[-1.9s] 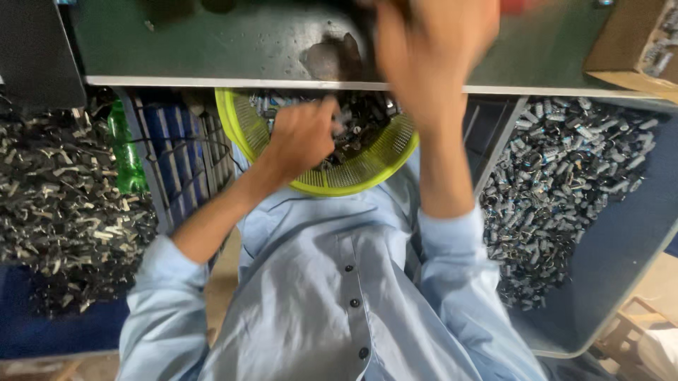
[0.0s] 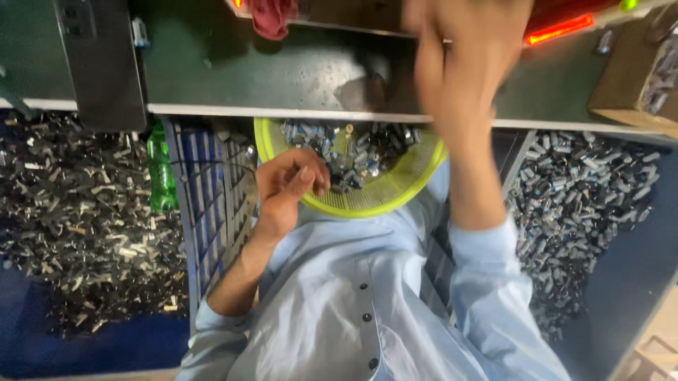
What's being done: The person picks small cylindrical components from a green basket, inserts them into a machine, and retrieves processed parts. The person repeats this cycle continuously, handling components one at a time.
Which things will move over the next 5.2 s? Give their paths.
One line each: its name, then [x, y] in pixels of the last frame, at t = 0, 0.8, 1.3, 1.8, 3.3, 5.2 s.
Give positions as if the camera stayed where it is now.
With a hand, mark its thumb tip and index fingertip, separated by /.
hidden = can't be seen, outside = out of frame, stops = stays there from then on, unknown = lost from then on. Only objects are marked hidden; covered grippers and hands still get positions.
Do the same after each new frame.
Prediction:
left hand: [308, 170]/[317, 180] [333, 173]/[344, 160] [332, 184]/[334, 175] [337, 133]/[331, 138] [361, 159]/[355, 150] [383, 152]/[383, 149]
right hand: [417, 60]/[421, 64] [356, 165]/[374, 150] unknown

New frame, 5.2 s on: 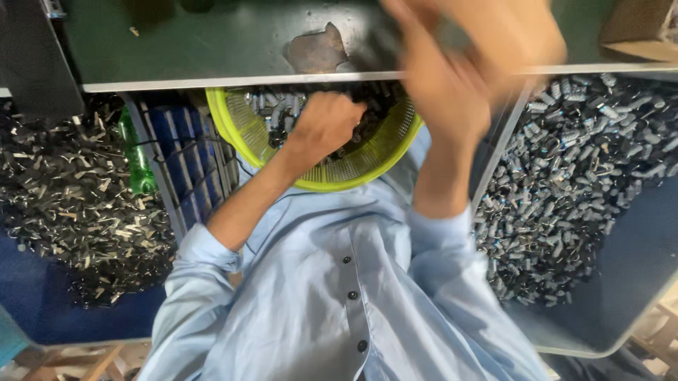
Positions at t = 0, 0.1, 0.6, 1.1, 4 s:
small grey cylindrical component: hidden hidden [360, 117] [344, 126] hidden
left hand: [361, 110]/[362, 108] [366, 104]/[363, 104] [355, 118]/[357, 108] [334, 139]/[335, 130] [302, 95]/[308, 92]

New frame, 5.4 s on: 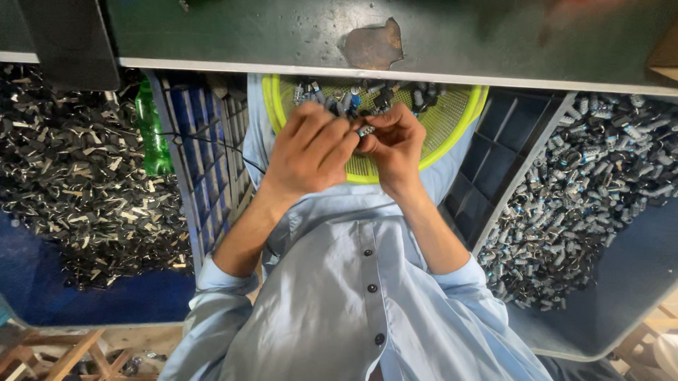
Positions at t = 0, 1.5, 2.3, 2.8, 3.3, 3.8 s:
left hand: [346, 150]/[351, 136] [292, 135]/[293, 138] [329, 175]/[328, 156] [335, 144]/[333, 130] [380, 101]/[378, 96] [366, 141]/[383, 124]
right hand: [368, 137]/[377, 123] outside [372, 127]/[390, 117] unknown

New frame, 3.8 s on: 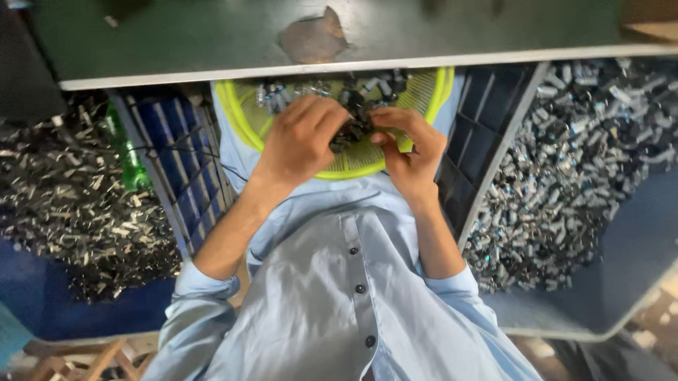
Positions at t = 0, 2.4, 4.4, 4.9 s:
left hand: [327, 138]/[339, 119] [272, 154]/[290, 161] [300, 69]/[296, 68] [302, 115]/[306, 86]
right hand: [376, 131]/[379, 120] outside outside [314, 125]/[321, 82]

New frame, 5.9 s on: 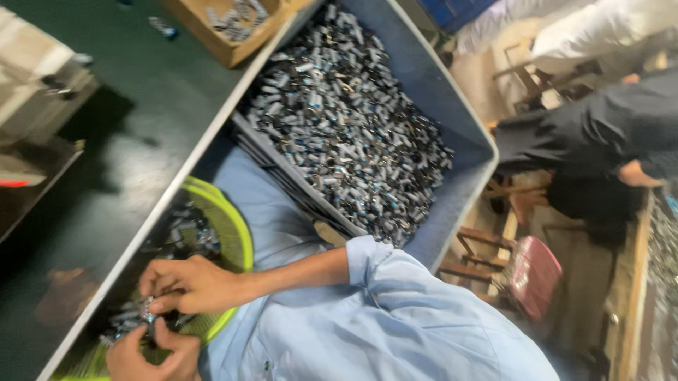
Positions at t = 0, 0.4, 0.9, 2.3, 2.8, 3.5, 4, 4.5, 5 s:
small grey cylindrical component: [148, 310] [141, 280] outside hidden hidden hidden hidden hidden hidden
small grey cylindrical component: hidden hidden hidden [135, 310] [121, 298] outside hidden hidden hidden
left hand: [183, 328]/[156, 321] [151, 347]/[148, 348] [136, 345]/[165, 326] [140, 334]/[124, 339] outside outside outside [142, 323]/[131, 326] [162, 314]/[138, 320]
right hand: [153, 311]/[148, 297] [135, 292]/[137, 265] outside [147, 307]/[134, 297] [116, 307]/[119, 287] outside [111, 271]/[107, 281] [184, 272]/[169, 276] [177, 267]/[169, 271]

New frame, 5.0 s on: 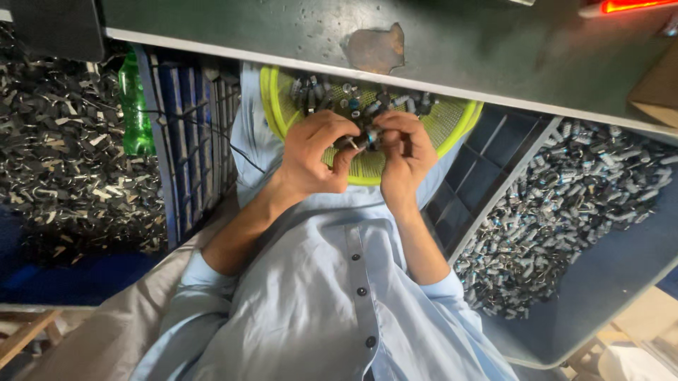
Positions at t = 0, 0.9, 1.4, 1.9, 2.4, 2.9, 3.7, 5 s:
grey cylindrical component with blue cap: hidden hidden hidden hidden outside [206, 61] [237, 52] hidden
small grey cylindrical component: [370, 138] [408, 116] [397, 110] hidden hidden hidden hidden hidden
left hand: [358, 146]/[357, 132] [62, 198]/[102, 177] [332, 136]/[330, 114] [256, 76]/[250, 73] outside [201, 64]/[216, 54] [220, 35]/[225, 43] outside
right hand: [384, 132]/[384, 130] [402, 117]/[425, 108] [390, 103]/[422, 105] outside outside [327, 93]/[335, 94] [344, 121]/[351, 120] [344, 150]/[346, 123]

